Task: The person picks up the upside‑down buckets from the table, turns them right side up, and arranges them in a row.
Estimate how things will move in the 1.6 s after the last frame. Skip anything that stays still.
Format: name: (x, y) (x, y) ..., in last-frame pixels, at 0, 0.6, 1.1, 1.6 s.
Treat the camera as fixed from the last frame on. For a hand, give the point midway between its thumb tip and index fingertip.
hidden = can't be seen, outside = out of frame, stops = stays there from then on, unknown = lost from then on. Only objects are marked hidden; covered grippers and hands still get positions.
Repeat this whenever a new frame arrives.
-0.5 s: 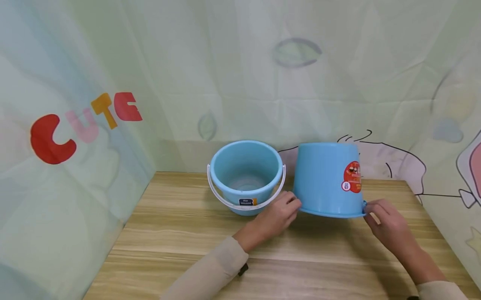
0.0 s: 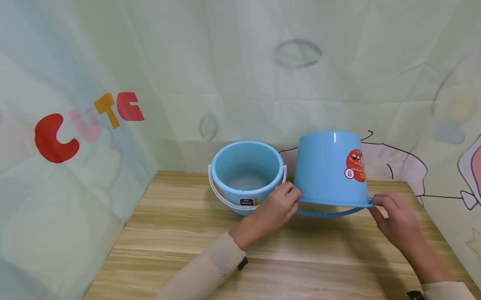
left hand: (289, 198) (287, 188) (290, 183) (293, 177)
right hand: (359, 204) (359, 199) (364, 194) (368, 189)

